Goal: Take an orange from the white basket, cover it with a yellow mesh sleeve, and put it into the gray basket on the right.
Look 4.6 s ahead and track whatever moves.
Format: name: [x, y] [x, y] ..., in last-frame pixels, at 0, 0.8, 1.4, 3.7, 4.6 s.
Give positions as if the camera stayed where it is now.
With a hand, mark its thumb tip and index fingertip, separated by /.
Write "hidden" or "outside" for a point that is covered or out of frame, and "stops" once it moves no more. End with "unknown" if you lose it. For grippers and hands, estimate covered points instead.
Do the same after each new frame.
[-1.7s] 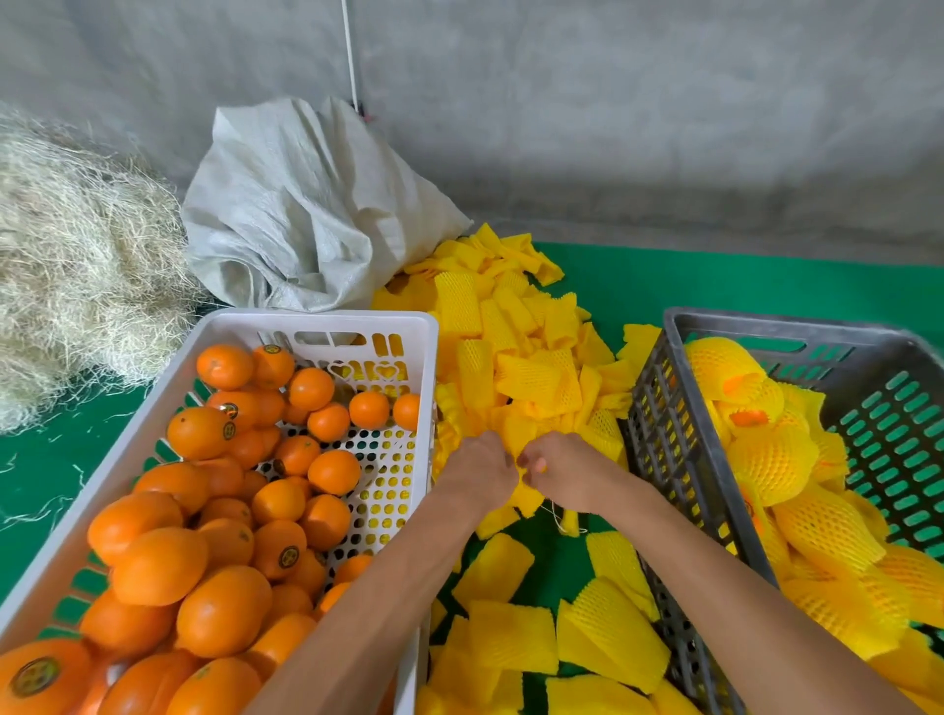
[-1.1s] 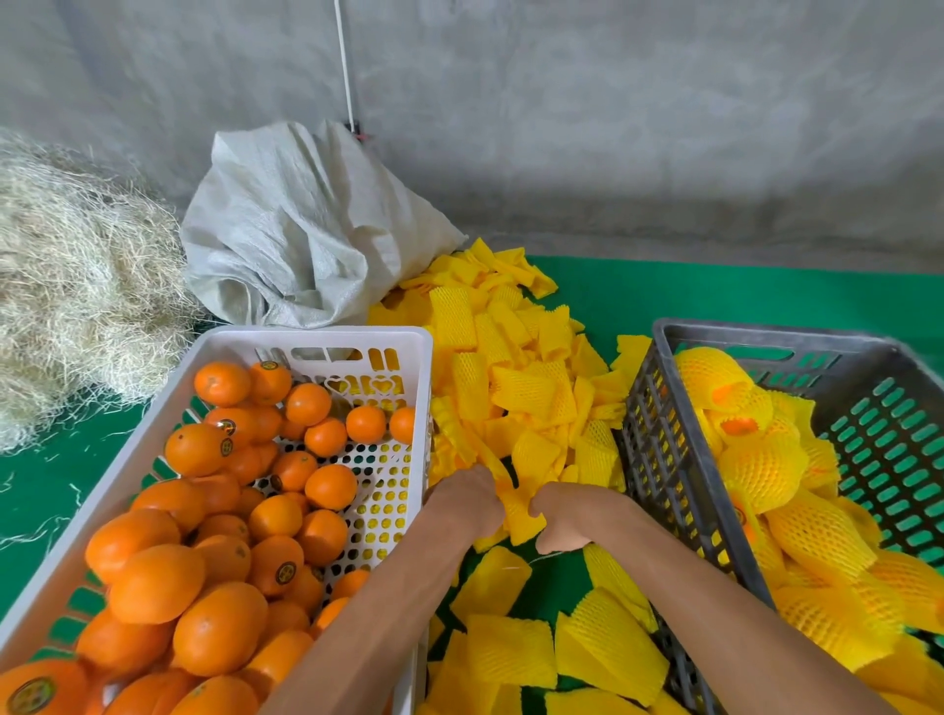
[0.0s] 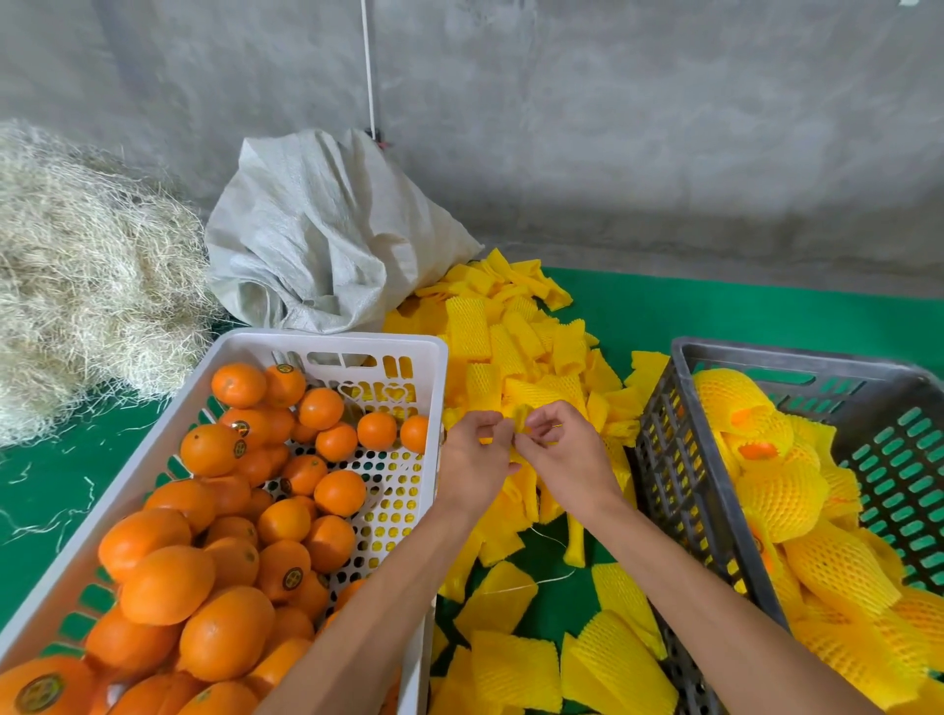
yellow mesh sleeve: [512, 432] [519, 417] [536, 426] [535, 423] [550, 404]
orange: [351, 593] [351, 593] hidden [392, 556] [491, 403]
left hand: [506, 418]/[501, 419] [494, 424]/[505, 420] [502, 418]/[533, 413] [396, 526]/[394, 504] [509, 407]/[482, 375]
right hand: [516, 433]/[527, 423] [547, 407]/[534, 407] [557, 389]/[552, 392] [566, 385]/[553, 385] [581, 376]/[558, 379]

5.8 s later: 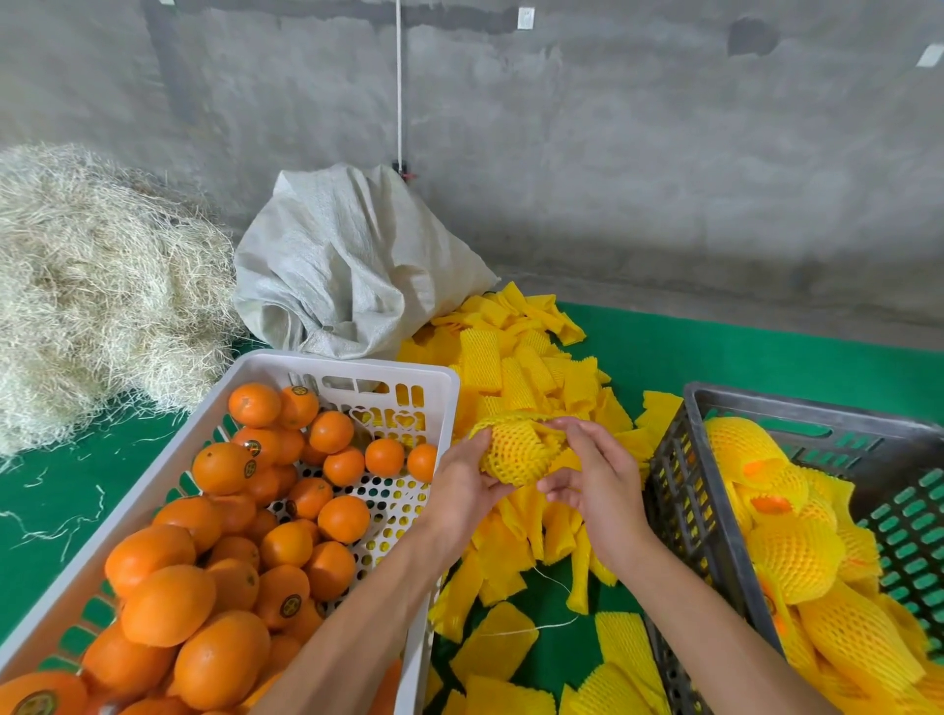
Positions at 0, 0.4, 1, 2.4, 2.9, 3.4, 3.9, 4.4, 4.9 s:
yellow mesh sleeve: [516, 450] [501, 442] [516, 448] [535, 452] [538, 446] [541, 448] [539, 441] [545, 442] [770, 430]
orange: [512, 451] [502, 443] [515, 436] [538, 453] [542, 449] [545, 448] [544, 443] [551, 444] [789, 430]
left hand: [483, 433]/[497, 435] [482, 443]/[497, 434] [496, 428]/[515, 429] [550, 451]/[536, 437] [553, 456]/[541, 436] [523, 431]/[537, 435] [522, 437]/[535, 442] [514, 425]/[510, 413] [524, 443]/[526, 442]
right hand: [570, 426]/[553, 423] [539, 455]/[539, 431] [548, 452]/[550, 419] [590, 427]/[577, 481] [583, 429]/[580, 436] [573, 432]/[570, 446] [557, 435]/[570, 420] [522, 458]/[565, 424] [763, 426]/[708, 408]

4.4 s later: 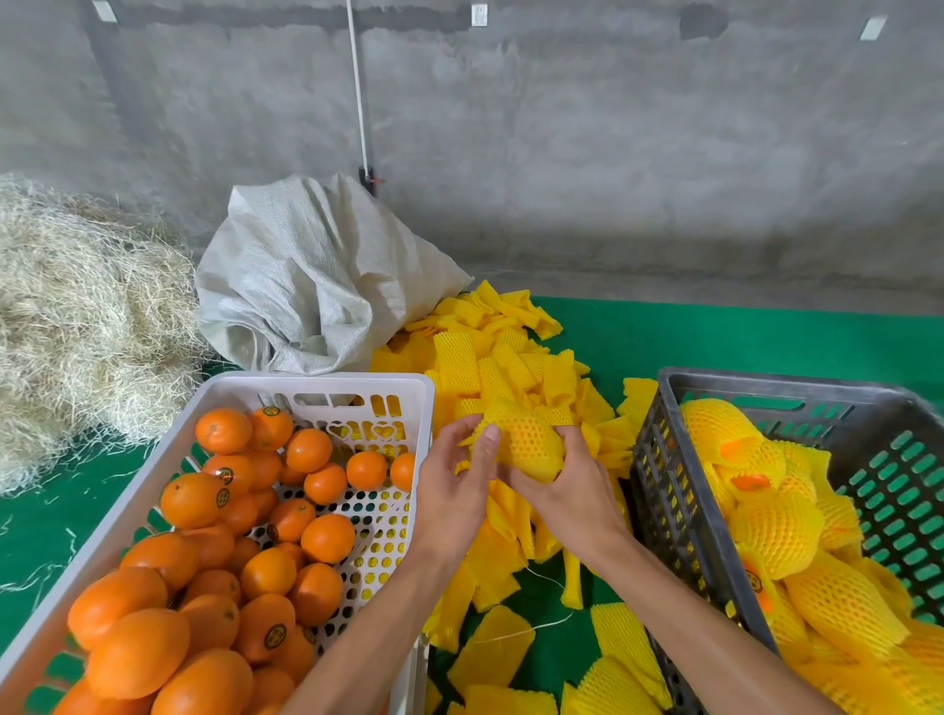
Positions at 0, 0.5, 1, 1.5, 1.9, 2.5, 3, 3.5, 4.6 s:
yellow mesh sleeve: [525, 441] [752, 407] [874, 576] stops
orange: [527, 444] [758, 409] hidden hidden hidden hidden hidden hidden hidden
yellow mesh sleeve: hidden hidden hidden hidden [511, 535] [506, 531] [513, 466] [504, 461] [518, 469]
left hand: [488, 428]/[484, 416] [500, 445]/[504, 443] [504, 551]/[489, 516] [482, 556]/[478, 520] [492, 528]/[483, 509] [482, 521]/[473, 511] [505, 447]/[511, 488] [492, 450]/[493, 464] [489, 435]/[521, 440]
right hand: [498, 461]/[540, 422] [732, 407]/[679, 393] [534, 566]/[518, 532] [521, 589]/[501, 533] [506, 542]/[499, 498] [501, 539]/[507, 519] [512, 465]/[519, 451] [521, 458]/[520, 445] [530, 423]/[514, 435]

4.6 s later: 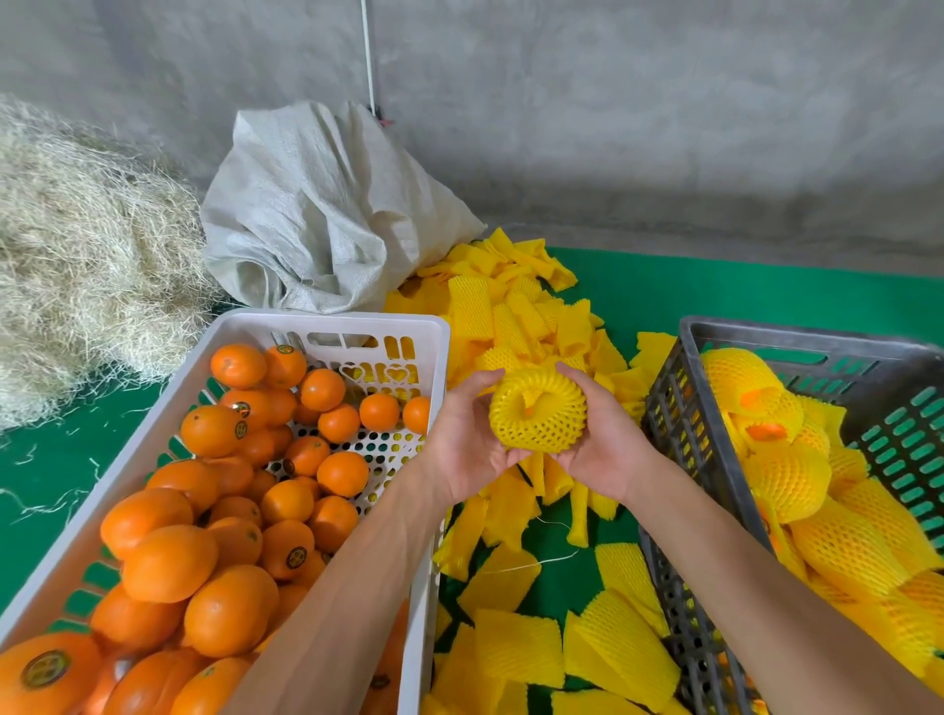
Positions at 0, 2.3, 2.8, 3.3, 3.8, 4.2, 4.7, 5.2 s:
yellow mesh sleeve: [537, 410] [541, 410] [538, 396] [527, 392] [518, 390] [518, 403] [529, 409] [504, 397]
orange: hidden [400, 559] [442, 365] [495, 382] [514, 395] [517, 404] [532, 409] [504, 392]
left hand: [509, 376]/[541, 382] [410, 539]/[396, 520] [472, 371]/[420, 338] [501, 386]/[488, 346] [509, 375]/[519, 358] [475, 374]/[491, 357] [478, 375]/[493, 424] [472, 375]/[514, 389]
right hand: [552, 365]/[534, 378] [551, 373]/[546, 377] [550, 364]/[540, 361] [545, 381]/[534, 356] [503, 421]/[512, 368] [545, 377]/[538, 373] [560, 373]/[556, 391] [551, 378]/[537, 389]

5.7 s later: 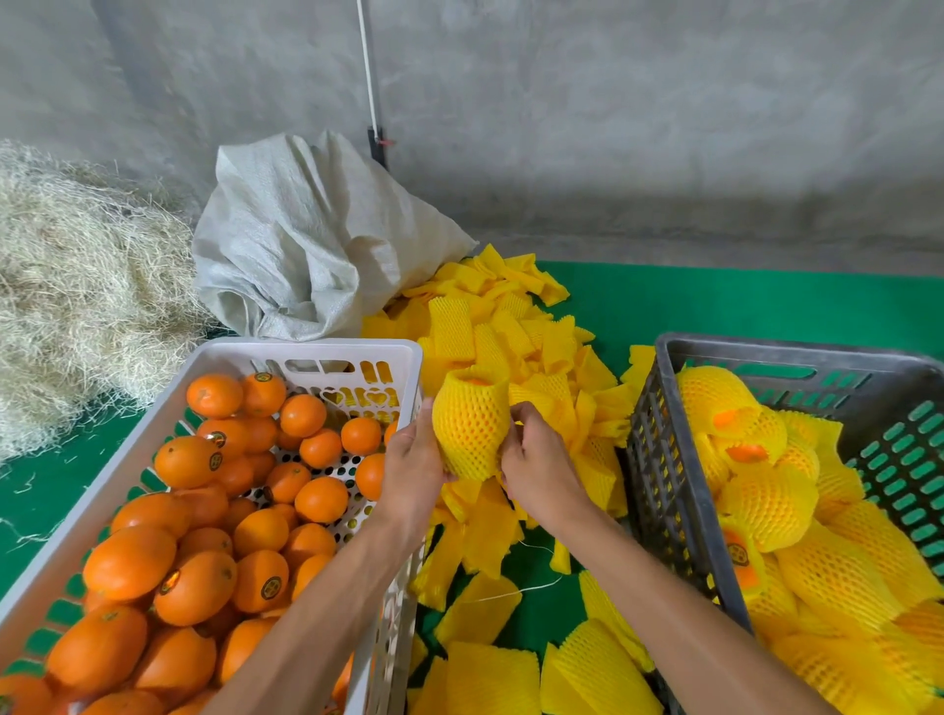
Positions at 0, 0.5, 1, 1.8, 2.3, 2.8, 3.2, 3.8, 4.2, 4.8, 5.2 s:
yellow mesh sleeve: [472, 425] [513, 402] [722, 375] [872, 511] stops
orange: [472, 425] [513, 404] [717, 373] [855, 514] stops
yellow mesh sleeve: hidden hidden hidden hidden hidden hidden hidden [498, 473] [492, 462] [511, 450] [523, 469]
orange: hidden hidden hidden hidden hidden [364, 544] [359, 498] [460, 473] [440, 465] stops
left hand: [429, 404]/[465, 426] [473, 411]/[484, 425] [480, 424]/[499, 443] [358, 504]/[368, 468] [350, 615]/[352, 568] [365, 556]/[346, 518] [350, 510]/[335, 478] [457, 490]/[481, 465] [481, 466]/[445, 450] [482, 487]/[447, 441] [461, 477]/[447, 441]
right hand: [499, 414]/[495, 420] [478, 407]/[521, 384] [758, 377]/[686, 350] [483, 582]/[483, 541] [478, 584]/[489, 530] [485, 554]/[491, 542] [496, 553]/[497, 553] [489, 493]/[509, 500] [482, 495]/[477, 468] [530, 455]/[511, 448] [528, 445]/[521, 441]

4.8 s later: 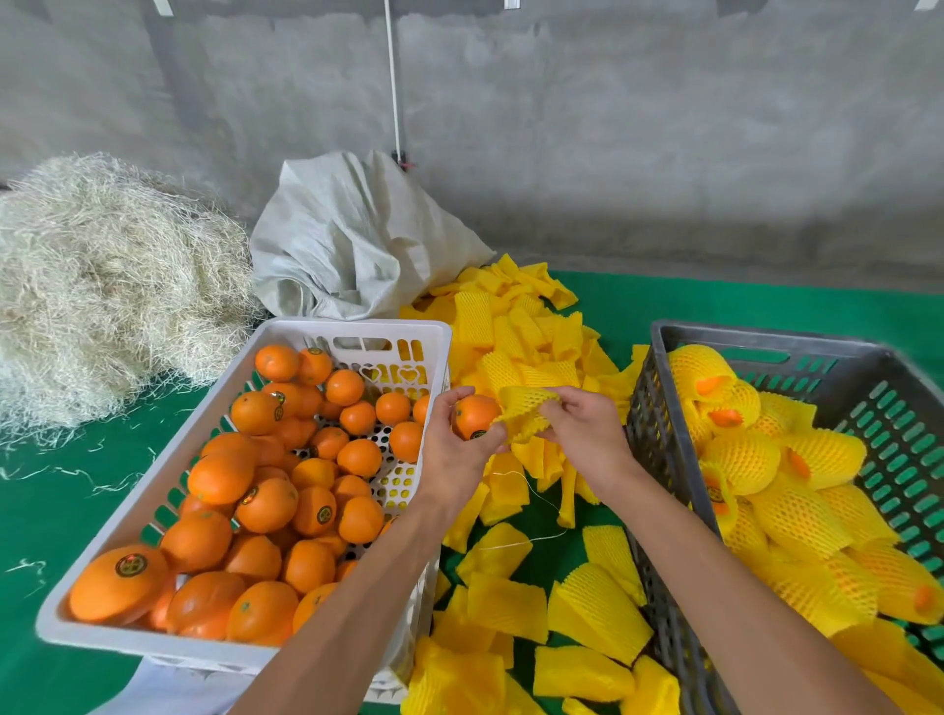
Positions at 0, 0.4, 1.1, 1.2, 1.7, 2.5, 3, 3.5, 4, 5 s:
yellow mesh sleeve: [527, 408] [536, 424] [564, 414] [555, 417] [544, 440] [488, 428] [541, 387] [732, 419] stops
orange: [475, 416] [471, 417] [482, 403] [501, 408] [513, 435] [485, 432] [540, 391] [732, 420] stops
left hand: [505, 425]/[477, 390] [488, 416]/[478, 389] [487, 404]/[490, 394] [503, 405]/[512, 401] [521, 427]/[508, 433] [492, 447]/[502, 446] [510, 430]/[514, 406] [508, 444]/[510, 430] [496, 636]/[491, 576] [526, 438]/[535, 429]
right hand: [544, 402]/[528, 395] [542, 392]/[536, 394] [588, 372]/[573, 407] [573, 369]/[560, 406] [527, 387]/[527, 416] [507, 397]/[514, 418] [527, 381]/[544, 380] [654, 341]/[630, 342] [532, 533]/[531, 531] [543, 406]/[541, 401]

